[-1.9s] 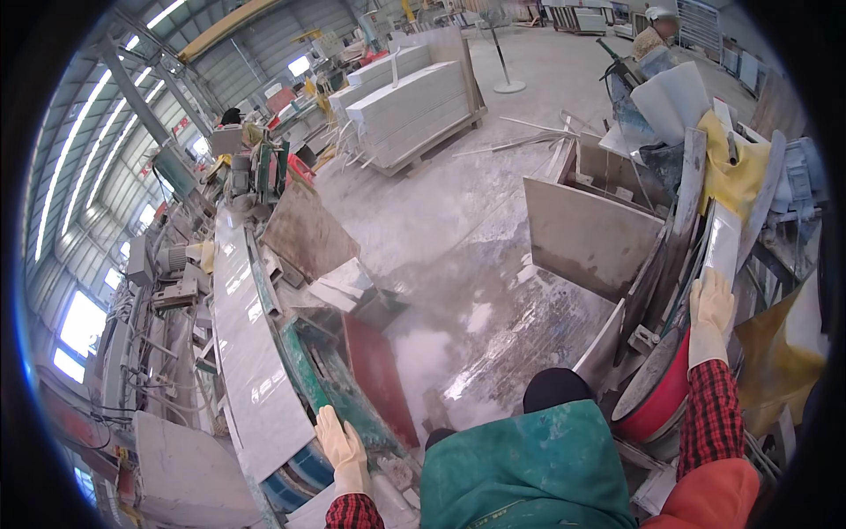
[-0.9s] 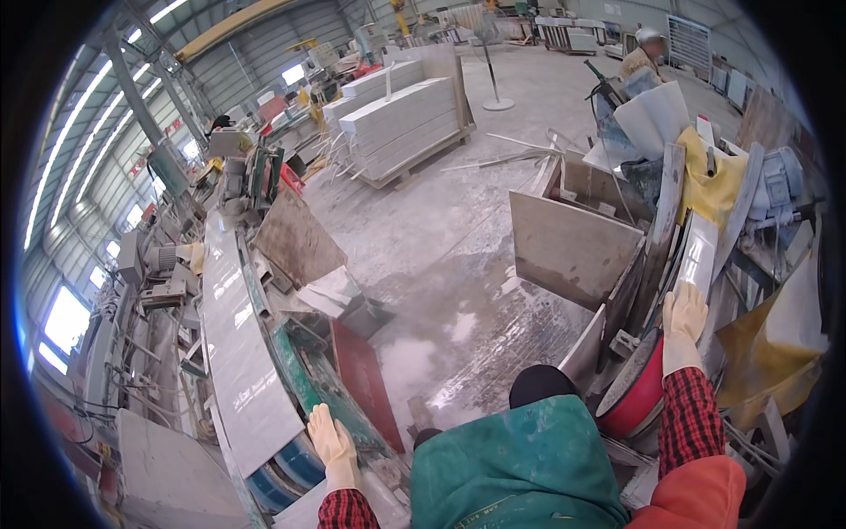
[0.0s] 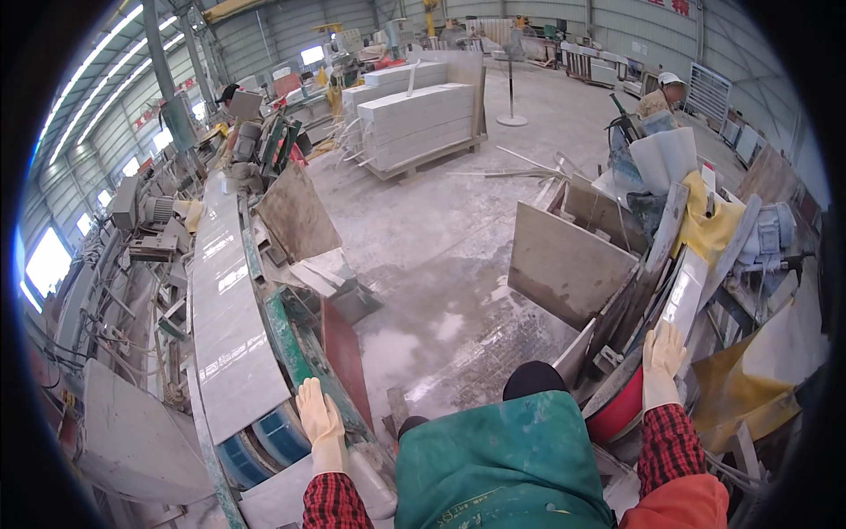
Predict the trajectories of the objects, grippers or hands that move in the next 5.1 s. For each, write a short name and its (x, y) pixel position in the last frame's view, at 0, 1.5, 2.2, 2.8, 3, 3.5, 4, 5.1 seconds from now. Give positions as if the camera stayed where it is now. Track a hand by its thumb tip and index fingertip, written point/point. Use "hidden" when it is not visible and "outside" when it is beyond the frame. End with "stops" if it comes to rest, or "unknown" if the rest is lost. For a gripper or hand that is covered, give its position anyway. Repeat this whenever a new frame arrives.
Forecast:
white polished stone tile: (683, 299) (685, 292) (680, 300) (679, 295) (671, 297) (314, 351) (256, 430) (251, 421)
left hand: (325, 397)/(316, 380) (315, 404)/(308, 386) (325, 399)/(316, 381) (327, 395)/(321, 382) (334, 389)/(326, 375) (330, 364)/(327, 349) (253, 443)/(246, 441) (244, 437)/(250, 436)
right hand: (654, 333)/(666, 324) (677, 290)/(688, 281) (661, 323)/(679, 321) (661, 332)/(671, 318) (658, 313)/(663, 293) (386, 367)/(344, 344) (402, 345)/(381, 320) (662, 331)/(674, 316)

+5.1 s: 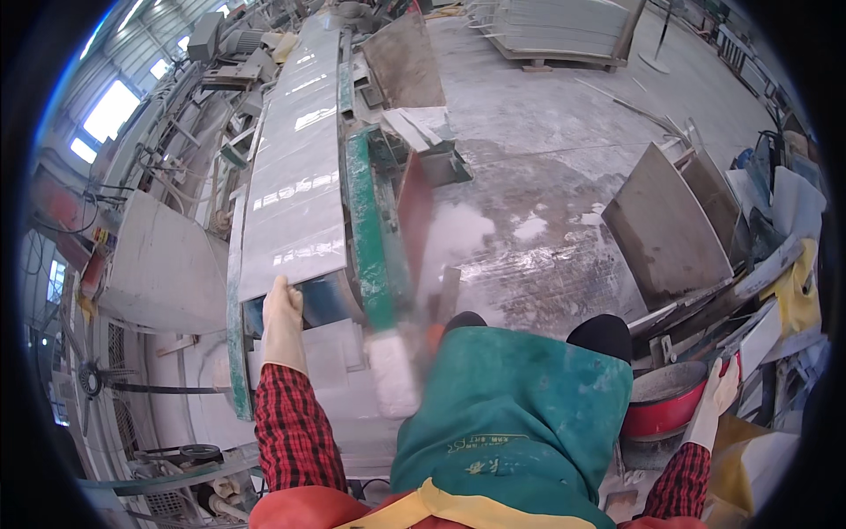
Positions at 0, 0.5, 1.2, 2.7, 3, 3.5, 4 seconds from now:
white polished stone tile: (293, 263) (298, 258) (293, 244) stops
white polished stone tile: (759, 339) (759, 339) (759, 339) (761, 339) (761, 339) (757, 345) (736, 362)
left hand: (279, 278)/(286, 279) (275, 280)/(284, 278) (392, 253)/(391, 228) (374, 254)/(372, 230) (373, 255)/(371, 230) (386, 252)/(382, 230) (393, 251)/(387, 235)
right hand: (721, 363)/(735, 357) (714, 367)/(730, 362) (703, 374)/(722, 370) (748, 335)/(759, 330) (751, 333)/(760, 331) (724, 354)/(740, 353) (703, 373)/(726, 367)

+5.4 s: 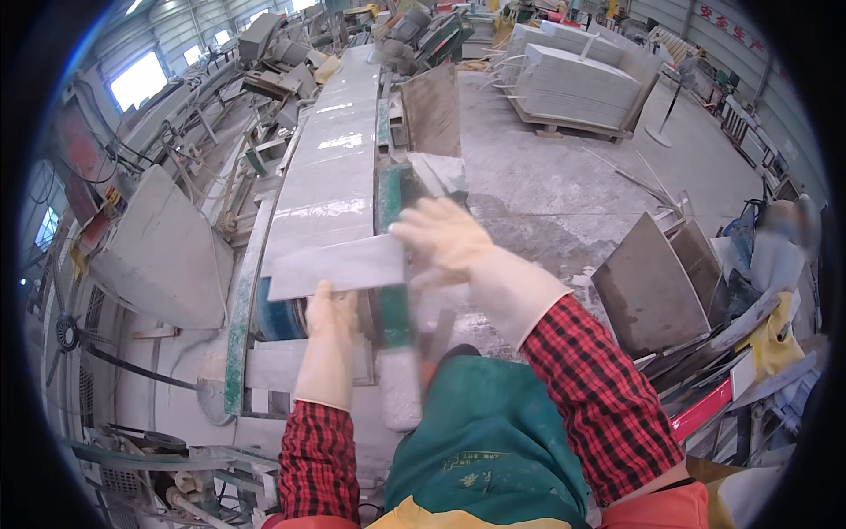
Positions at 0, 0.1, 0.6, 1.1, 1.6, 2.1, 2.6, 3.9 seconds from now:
white polished stone tile: (336, 266) (315, 279) (320, 287) (314, 286) (315, 283) (313, 280) (318, 279) (321, 263)
left hand: (323, 280)/(333, 273) (302, 292)/(310, 287) (309, 299)/(306, 295) (304, 296)/(305, 293) (302, 290)/(310, 290) (299, 290)/(306, 294) (293, 295)/(302, 298) (412, 289)/(409, 264)
right hand: (428, 277)/(405, 226) (457, 261)/(443, 214) (686, 359)/(702, 344) (696, 398)/(708, 391) (692, 404)/(705, 397) (685, 406)/(701, 397) (701, 396)/(717, 390) (713, 395)/(725, 394)

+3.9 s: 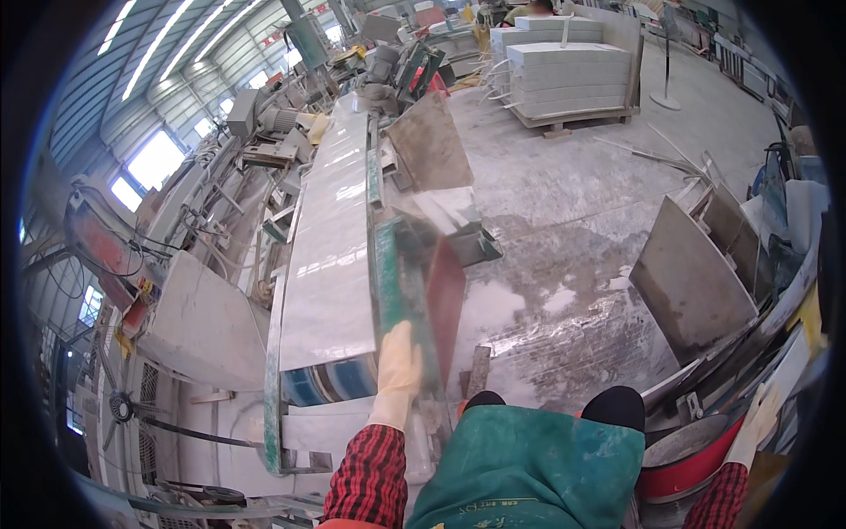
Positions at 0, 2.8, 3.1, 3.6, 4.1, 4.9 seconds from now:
white polished stone tile: (785, 374) hidden (783, 379) (776, 385) (782, 387) (328, 331)
left hand: (415, 347)/(407, 325) (406, 349)/(402, 325) (414, 348)/(407, 326) (415, 345)/(409, 337) (420, 340)/(410, 320) (343, 336)/(352, 324)

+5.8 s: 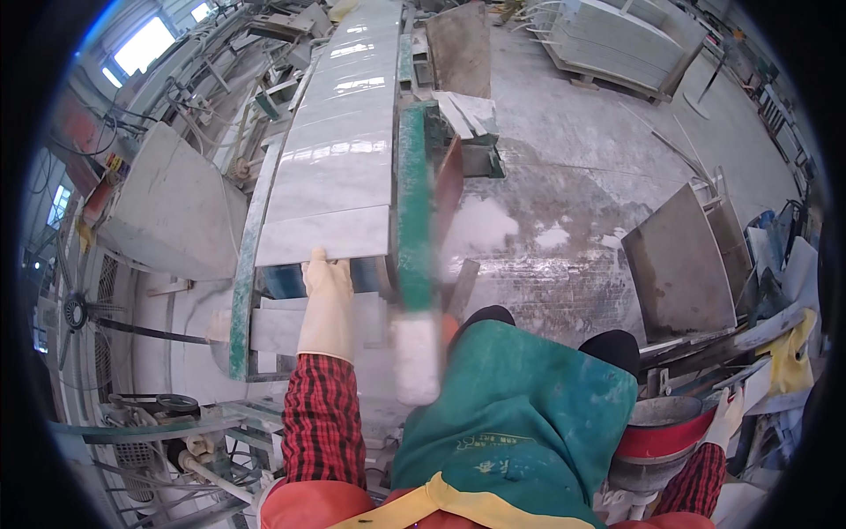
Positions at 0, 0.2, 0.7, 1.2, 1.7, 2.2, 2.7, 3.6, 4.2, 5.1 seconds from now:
white polished stone tile: (324, 235) (323, 233) (324, 234) (320, 232) (317, 232) (322, 227) (328, 211) stops
left hand: (318, 248)/(314, 244) (316, 245)/(319, 242) (314, 242)/(322, 241) (312, 235)/(317, 235) (305, 246)/(315, 247) (317, 240)/(320, 239) (424, 224)/(423, 199) (433, 240)/(436, 216) (436, 240)/(437, 216) (431, 236)/(431, 212)
right hand: (726, 391)/(739, 385) (719, 396)/(731, 394) (715, 398)/(729, 397) (712, 401)/(725, 399) (705, 398)/(720, 395) (710, 396)/(726, 392) (707, 401)/(724, 398) (727, 392)/(739, 395) (722, 393)/(734, 395) (721, 395)/(729, 398)

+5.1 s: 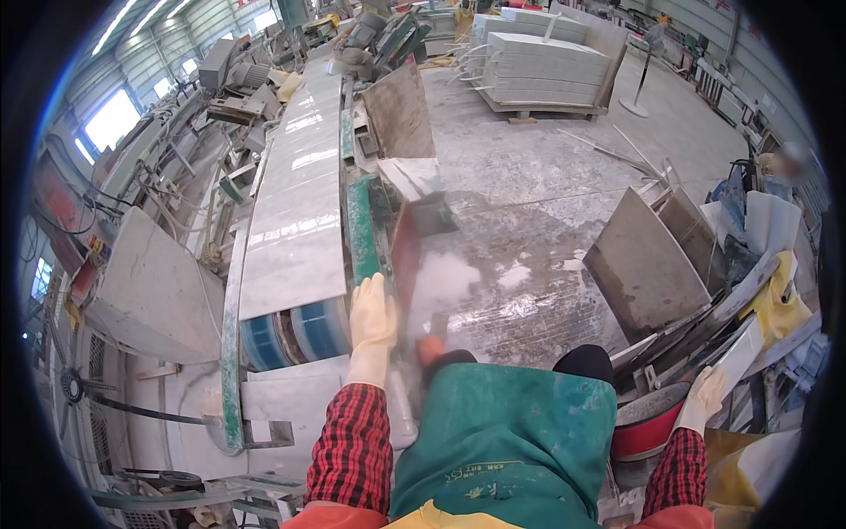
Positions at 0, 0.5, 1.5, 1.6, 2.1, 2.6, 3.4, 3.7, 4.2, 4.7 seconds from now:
white polished stone tile: (735, 360) (734, 362) (739, 358) (742, 353) (741, 356) (735, 362) (736, 366) (736, 362) (425, 240) (288, 318)
left hand: (386, 298)/(381, 277) (383, 297)/(377, 277) (382, 299)/(382, 279) (380, 300)/(380, 280) (371, 301)/(370, 279) (382, 300)/(379, 279) (388, 296)/(384, 283) (384, 286)/(375, 270) (428, 249)/(441, 237) (277, 326)/(280, 325)
right hand: (710, 368)/(720, 368) (707, 371)/(716, 369) (723, 363)/(734, 355) (727, 359)/(738, 354) (735, 350)/(748, 348) (718, 366)/(730, 369) (706, 390)/(721, 384) (707, 366)/(721, 354) (498, 293)/(474, 242) (496, 242)/(495, 205)

